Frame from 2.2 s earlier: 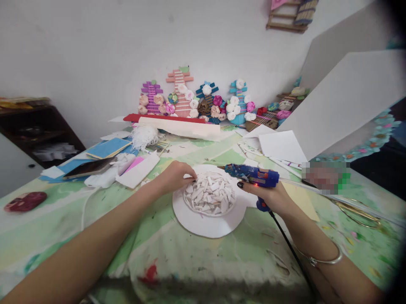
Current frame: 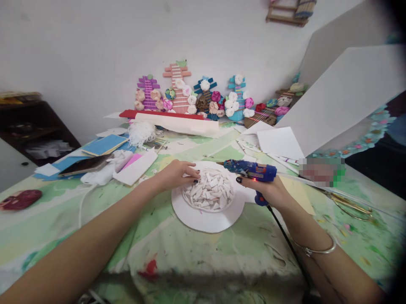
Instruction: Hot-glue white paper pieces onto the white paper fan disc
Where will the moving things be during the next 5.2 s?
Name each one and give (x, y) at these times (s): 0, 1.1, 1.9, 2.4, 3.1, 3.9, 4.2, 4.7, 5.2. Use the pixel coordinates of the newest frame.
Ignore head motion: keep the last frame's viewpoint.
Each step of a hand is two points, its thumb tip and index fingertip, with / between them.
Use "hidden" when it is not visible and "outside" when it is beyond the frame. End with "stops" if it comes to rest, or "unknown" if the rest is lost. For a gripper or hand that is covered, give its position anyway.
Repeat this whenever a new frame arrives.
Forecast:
blue hot glue gun: (254, 171) (258, 167) (254, 165) (249, 170) (245, 168) stops
small white paper piece: hidden hidden hidden hidden (172, 171) (188, 161) (194, 162) (216, 179) (215, 180)
left hand: (197, 180)/(201, 180) (217, 196)/(227, 184) (186, 163)/(189, 160) (163, 163)/(169, 165) (170, 172)/(172, 173) (189, 160)/(189, 159) (195, 164)/(196, 161) (214, 180)/(217, 178) (212, 183)/(218, 180)
right hand: (240, 179)/(236, 172) (243, 174)/(240, 166) (242, 166)/(241, 167) (238, 174)/(240, 174) (236, 173)/(235, 172) (235, 173)/(233, 170) (234, 174)/(231, 168) (233, 177)/(227, 170) (231, 180)/(225, 170)

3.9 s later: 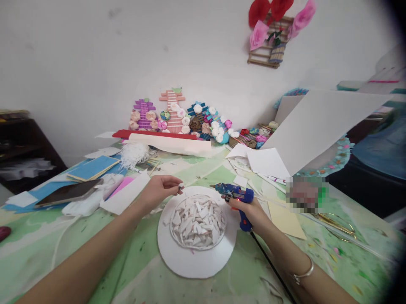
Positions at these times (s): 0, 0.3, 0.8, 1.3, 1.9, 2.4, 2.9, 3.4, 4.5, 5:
blue hot glue gun: (237, 193) (237, 195) (237, 198) (237, 199) (239, 202) (238, 205) (239, 204) (250, 194) stops
small white paper piece: (181, 187) (188, 188) (209, 206) (208, 208) (199, 194) (200, 196) (198, 192) (192, 194) (191, 197) hidden
left hand: (183, 186)/(183, 184) (189, 190)/(190, 186) (207, 208)/(211, 206) (205, 211)/(211, 208) (199, 199)/(199, 193) (201, 201)/(200, 196) (198, 196)/(197, 192) (190, 196)/(195, 196) (187, 200)/(197, 205) (179, 192)/(188, 193)
right hand: (228, 199)/(226, 194) (227, 201)/(224, 193) (226, 206)/(220, 197) (224, 209)/(218, 197) (228, 213)/(223, 203) (226, 216)/(222, 209) (226, 213)/(220, 201) (235, 201)/(235, 196) (235, 202)/(233, 195) (235, 202)/(233, 193)

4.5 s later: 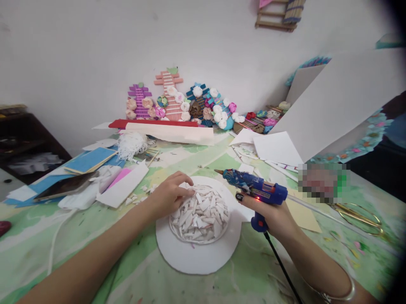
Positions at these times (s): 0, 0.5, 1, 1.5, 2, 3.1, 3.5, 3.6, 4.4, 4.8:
blue hot glue gun: (257, 187) (257, 187) (256, 188) (255, 188) (252, 189) (244, 203) (242, 206) (241, 207) (241, 211) (255, 195)
small white paper piece: hidden hidden hidden (148, 200) (170, 177) (198, 192) (199, 194) (199, 194) (197, 190) (191, 183)
left hand: (186, 192)/(197, 197) (177, 184)/(187, 185) (144, 190)/(147, 191) (140, 202)/(147, 199) (171, 179)/(173, 174) (198, 196)/(199, 189) (200, 198)/(201, 192) (201, 199)/(201, 193) (198, 192)/(200, 188) (192, 186)/(193, 181)
right hand: (238, 195)/(237, 186) (238, 195)/(237, 184) (238, 195)/(237, 185) (237, 195)/(238, 188) (235, 200)/(234, 191) (229, 215)/(232, 217) (229, 217)/(238, 218) (229, 219)/(241, 219) (232, 216)/(239, 215) (239, 200)/(246, 202)

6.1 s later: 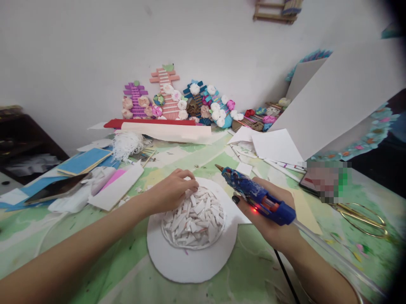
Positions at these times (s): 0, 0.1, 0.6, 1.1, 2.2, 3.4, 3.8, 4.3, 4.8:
blue hot glue gun: (259, 196) (260, 196) (257, 197) (252, 197) (244, 209) (244, 209) (266, 189) (271, 186) (272, 187)
small white paper piece: hidden hidden hidden (126, 217) (172, 201) (184, 193) (183, 185) (198, 187) (200, 189)
left hand: (184, 190)/(198, 191) (184, 189)/(198, 190) (144, 187)/(150, 187) (124, 218)/(125, 218) (171, 206)/(168, 199) (185, 198)/(181, 191) (184, 190)/(182, 186) (199, 185)/(202, 185) (202, 187)/(206, 189)
right hand: (239, 201)/(247, 202) (239, 201)/(248, 203) (238, 201)/(246, 204) (236, 203)/(244, 204) (227, 223)/(235, 224) (228, 220)/(228, 219) (243, 195)/(241, 190) (247, 192)/(245, 191) (247, 193)/(245, 192)

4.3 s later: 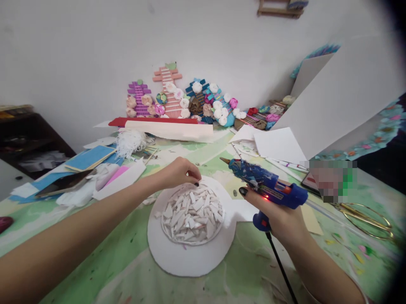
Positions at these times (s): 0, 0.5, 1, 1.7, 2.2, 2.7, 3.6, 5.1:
blue hot glue gun: (269, 184) (270, 185) (269, 185) (268, 184) (264, 183) (257, 182) (246, 181) (249, 179)
white paper fan disc with handle: (192, 222) (192, 222) (192, 222) (192, 222) (192, 222) (192, 222) (202, 235) (156, 147)
left hand: (198, 182)/(202, 183) (202, 185)/(206, 186) (203, 189)/(204, 193) (195, 186)/(203, 186) (179, 177)/(188, 173) (160, 186)/(159, 190) (172, 199)/(171, 201) (137, 166)/(133, 162)
right hand: (245, 189)/(244, 188) (245, 190)/(243, 190) (244, 190)/(244, 189) (244, 189)/(243, 186) (242, 189)/(242, 184) (237, 188)/(239, 183) (230, 189)/(235, 190) (233, 189)/(237, 189)

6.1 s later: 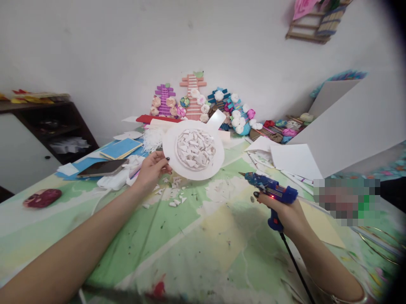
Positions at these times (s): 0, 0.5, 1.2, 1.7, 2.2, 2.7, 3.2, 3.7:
blue hot glue gun: (273, 187) (284, 191) (273, 192) (278, 188) (277, 188) (271, 191) (265, 196) (268, 201)
white paper fan disc with handle: (194, 149) (193, 207) (208, 214) stops
small white paper piece: hidden hidden (253, 265) (253, 265) (244, 236) (236, 212) (219, 184) (221, 185)
left hand: (171, 160)/(168, 157) (179, 172)/(183, 169) (184, 171)/(187, 162) (216, 214)/(218, 212) (257, 265)/(251, 266) (234, 206)/(243, 205) (219, 186)/(218, 185) (219, 186)/(218, 185)
right hand: (258, 194)/(259, 194) (265, 196)/(265, 191) (258, 198)/(257, 194) (262, 194)/(266, 197) (262, 194)/(266, 198) (257, 195)/(259, 196) (252, 201)/(252, 195) (253, 207)/(251, 200)

